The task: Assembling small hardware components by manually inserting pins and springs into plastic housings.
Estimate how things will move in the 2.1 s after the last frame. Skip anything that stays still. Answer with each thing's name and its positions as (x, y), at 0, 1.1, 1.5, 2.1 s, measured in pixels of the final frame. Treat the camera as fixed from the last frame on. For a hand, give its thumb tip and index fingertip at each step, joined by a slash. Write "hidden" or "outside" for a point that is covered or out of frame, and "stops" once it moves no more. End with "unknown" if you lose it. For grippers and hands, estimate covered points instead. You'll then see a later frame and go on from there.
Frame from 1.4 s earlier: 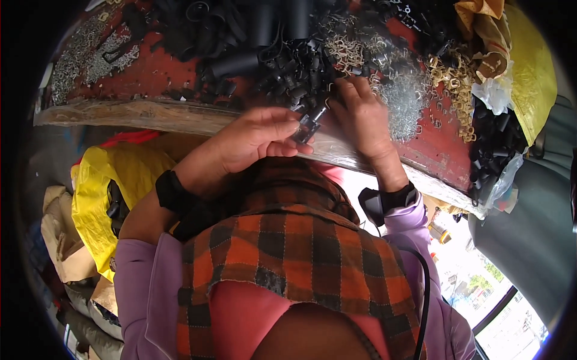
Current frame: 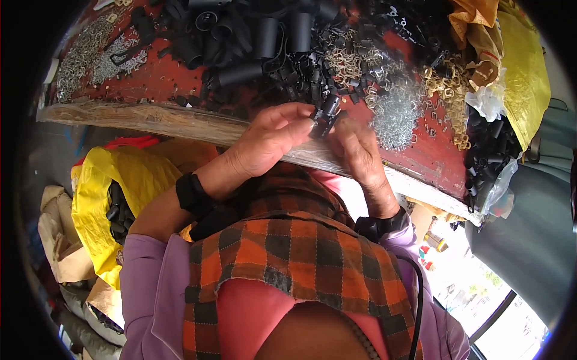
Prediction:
black plastic housing with metal pin: (325, 118) (328, 117) (328, 123) (334, 136)
left hand: (307, 122)/(319, 113) (309, 112)/(326, 105) (311, 119)/(327, 115) (320, 135)/(333, 133)
right hand: (337, 127)/(330, 137) (352, 122)/(347, 125) (348, 130)/(351, 133) (337, 148)/(346, 149)

